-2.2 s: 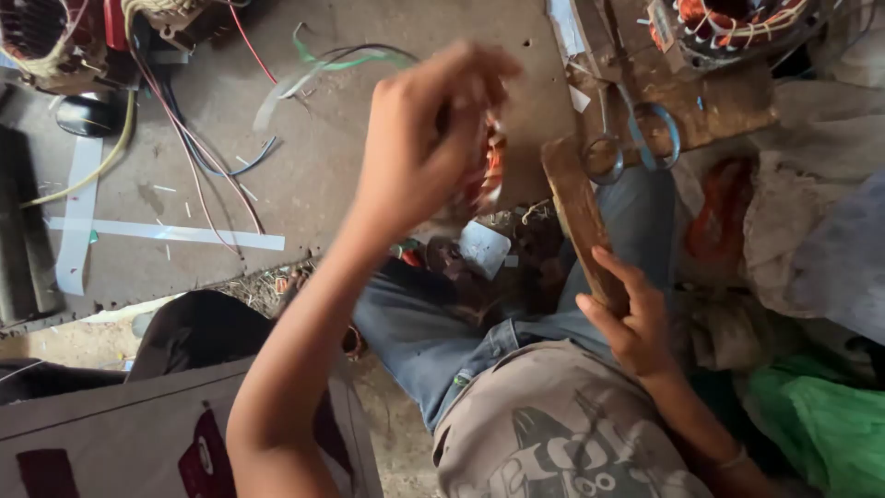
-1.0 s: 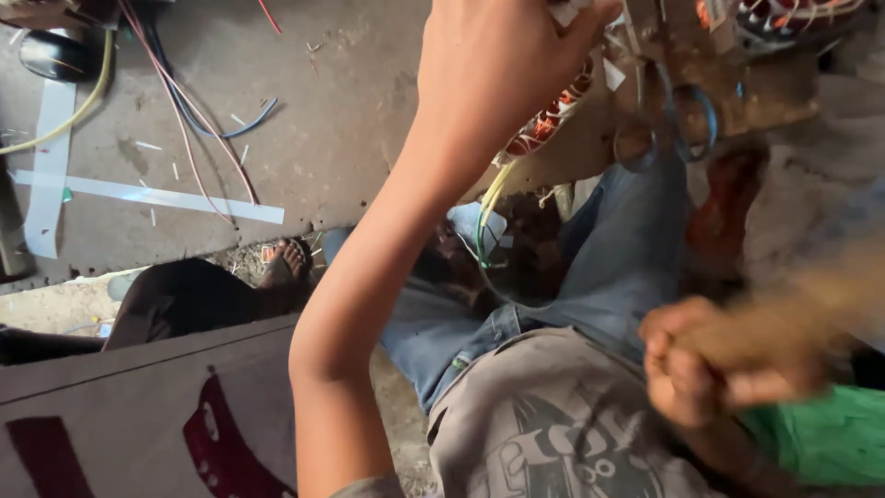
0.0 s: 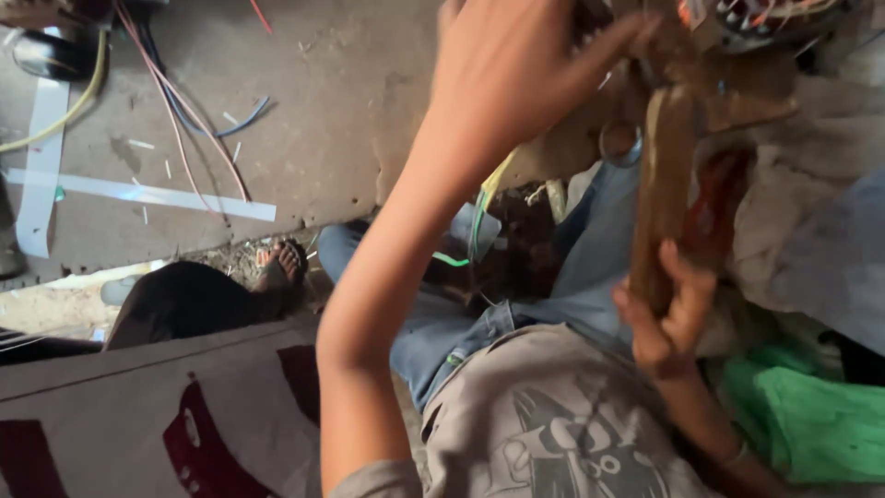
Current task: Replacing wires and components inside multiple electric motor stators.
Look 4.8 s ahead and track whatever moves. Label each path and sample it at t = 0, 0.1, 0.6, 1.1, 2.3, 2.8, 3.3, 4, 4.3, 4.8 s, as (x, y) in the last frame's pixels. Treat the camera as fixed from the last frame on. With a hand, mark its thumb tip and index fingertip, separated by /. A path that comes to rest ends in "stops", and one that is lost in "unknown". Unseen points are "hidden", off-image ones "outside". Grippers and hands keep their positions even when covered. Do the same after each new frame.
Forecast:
copper-wound stator with green and white leads: (577, 45) (580, 38) (491, 87) (498, 87) (509, 83) (488, 109) (489, 105) (489, 104) (491, 105) (518, 82)
flat wooden beater: (664, 201) (673, 221) (773, 246) (764, 365) (609, 208) (596, 231) (607, 266) (654, 221) (710, 205) (630, 224)
right hand: (625, 290)/(662, 249) (631, 307)/(670, 267) (661, 350)/(666, 335) (604, 340)/(600, 309) (603, 306)/(632, 239) (607, 317)/(622, 292) (584, 347)/(578, 303) (585, 300)/(618, 265) (625, 321)/(630, 286) (618, 319)/(647, 261)

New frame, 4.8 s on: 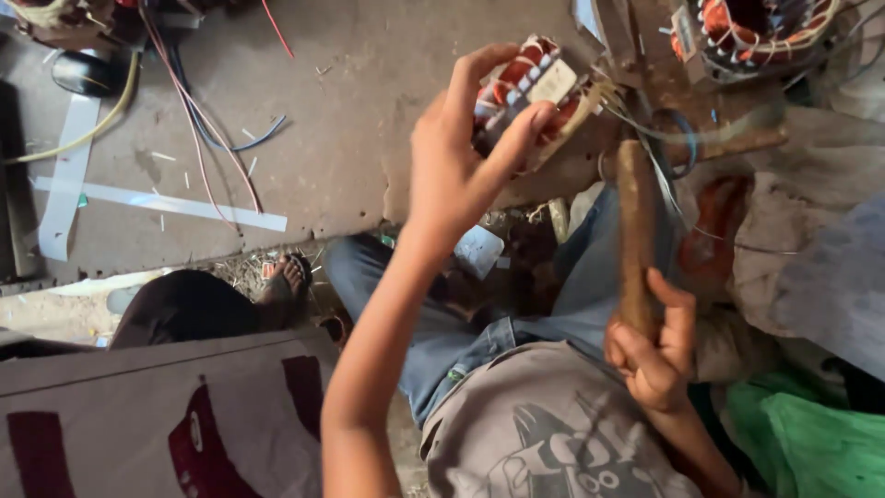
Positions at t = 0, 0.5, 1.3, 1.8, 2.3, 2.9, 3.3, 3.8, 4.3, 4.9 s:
copper-wound stator with green and white leads: (532, 102) (517, 126) (537, 115) (539, 112) (543, 107) (548, 101) (529, 93) (535, 99) stops
flat wooden beater: (636, 242) (680, 237) (584, 254) (572, 229) (569, 236) (706, 247) (607, 229) (658, 208) (360, 16) outside
left hand: (540, 100)/(508, 53) (534, 12)/(520, 21) (543, 2)/(518, 19) (556, 7)/(531, 13) unknown
right hand: (625, 336)/(653, 278) (660, 347)/(694, 297) (560, 340)/(584, 283) (569, 310)/(589, 268) (578, 324)/(599, 255) (638, 329)/(655, 331) (579, 319)/(603, 274) (620, 312)/(674, 261) (529, 313)/(551, 230) (647, 307)/(664, 271)

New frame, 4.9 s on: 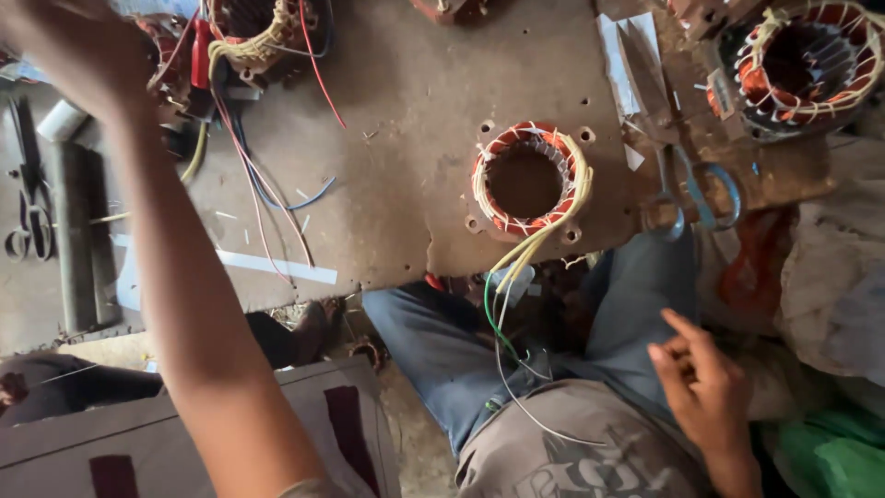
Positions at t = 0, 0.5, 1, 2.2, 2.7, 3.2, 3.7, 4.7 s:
copper-wound stator with green and white leads: (530, 180) (530, 180) (530, 180) (530, 180) (524, 156) (566, 184) (547, 201) (533, 180)
flat wooden beater: (202, 54) (82, 19) (82, 19) hidden hidden hidden hidden hidden
red-handled screwdriver: (201, 50) (201, 26) (194, 51) (658, 309) (711, 304) (599, 294) (563, 258) (534, 231)
left hand: (124, 11)/(98, 3) (195, 50)/(190, 33) (193, 69)/(170, 59) (563, 308)/(568, 292) (566, 216)/(542, 157) (614, 163)/(562, 114) (557, 213)/(522, 138) (552, 183)/(522, 127)
right hand: (658, 348)/(674, 311) (631, 346)/(635, 317) (637, 349)/(638, 321) (618, 341)/(612, 278) (687, 300)/(673, 298) (598, 319)/(596, 276) (566, 284)/(565, 250) (535, 266)/(533, 232)

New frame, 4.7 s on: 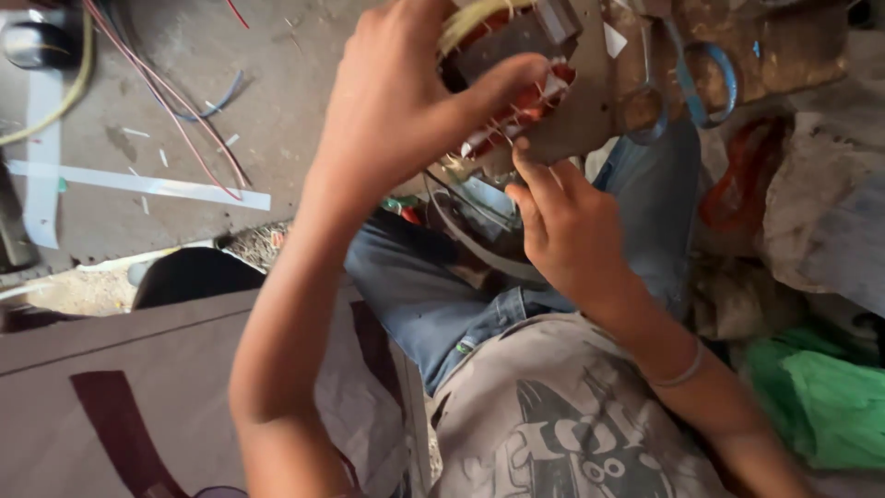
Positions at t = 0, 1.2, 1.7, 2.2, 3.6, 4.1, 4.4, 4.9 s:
copper-wound stator with green and white leads: (509, 66) (499, 62) (503, 72) (507, 82) (505, 72) (499, 60) (504, 48) (508, 68)
red-handled screwdriver: (514, 144) (494, 140) (572, 244) (518, 161) (513, 157) (493, 150) (515, 160) (557, 179)
left hand: (535, 74)/outside (532, 52)/(480, 2) unknown
right hand: (517, 189)/(514, 148) (507, 189)/(485, 149) (574, 259)/(567, 228) (533, 188)/(524, 155) (532, 202)/(521, 168) (491, 185)/(491, 146) (491, 180)/(483, 158) (570, 222)/(572, 192)

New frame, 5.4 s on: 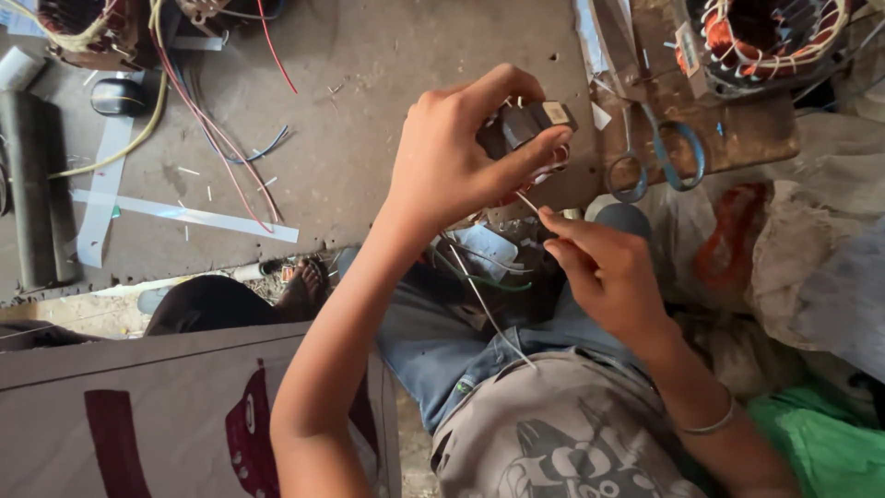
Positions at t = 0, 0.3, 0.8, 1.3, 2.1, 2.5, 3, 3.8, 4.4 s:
copper-wound stator with green and white leads: (526, 141) (518, 143) (514, 147) (507, 147) (513, 154) (509, 153) (497, 146) (495, 162) (496, 163)
red-handled screwdriver: (535, 209) (534, 212) (523, 210) (503, 210) (524, 216) (515, 215) (518, 226) (522, 244) (514, 229)
left hand: (567, 135)/(535, 105) (563, 134)/(534, 111) (558, 133)/(526, 111) (548, 130)/(520, 107) (548, 140)/(524, 123) (545, 145)/(521, 123) (534, 119)/(520, 106) (526, 165)/(497, 133) (520, 162)/(496, 132)
right hand: (554, 246)/(550, 212) (550, 239)/(545, 216) (538, 245)/(526, 212) (515, 226)/(507, 189) (545, 249)/(537, 219) (529, 250)/(520, 227) (509, 238)/(497, 216) (527, 271)/(521, 235) (533, 256)/(525, 228)

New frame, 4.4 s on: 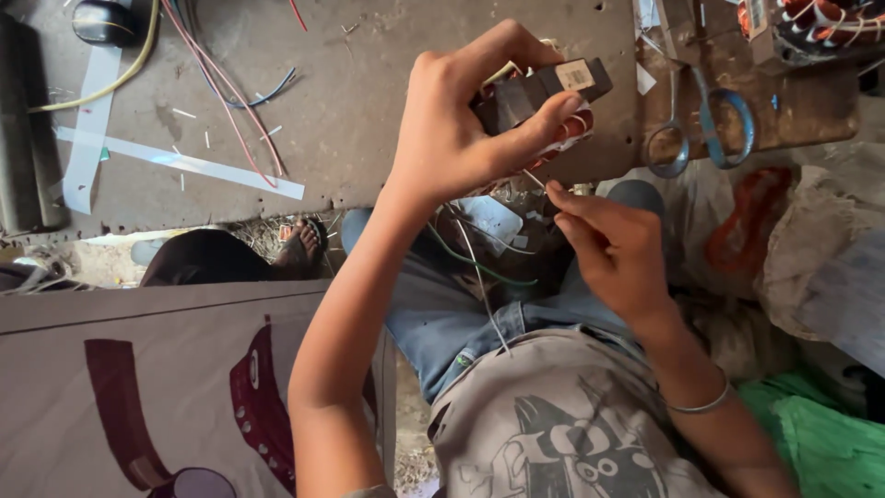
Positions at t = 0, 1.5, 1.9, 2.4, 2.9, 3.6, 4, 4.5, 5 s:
copper-wound stator with green and white leads: (542, 105) (551, 118) (505, 121) (505, 128) (507, 114) (498, 116) (492, 112) (524, 119) (559, 120)
red-handled screwdriver: (545, 187) (531, 209) (541, 201) (543, 200) (534, 183) (510, 187) (501, 175) (542, 189) (552, 188)
left hand: (572, 105)/(546, 68) (579, 118)/(564, 74) (511, 114)/(498, 79) (511, 127)/(495, 87) (507, 109)/(489, 77) (499, 103)/(477, 79) (486, 100)/(466, 84) (518, 145)/(503, 99) (610, 117)/(575, 78)
right hand: (562, 217)/(557, 186) (524, 216)/(512, 180) (560, 239)/(554, 209) (551, 221)/(544, 193) (545, 219)/(532, 193) (518, 222)/(510, 178) (515, 214)/(504, 170) (539, 229)/(536, 206) (555, 230)/(556, 201)

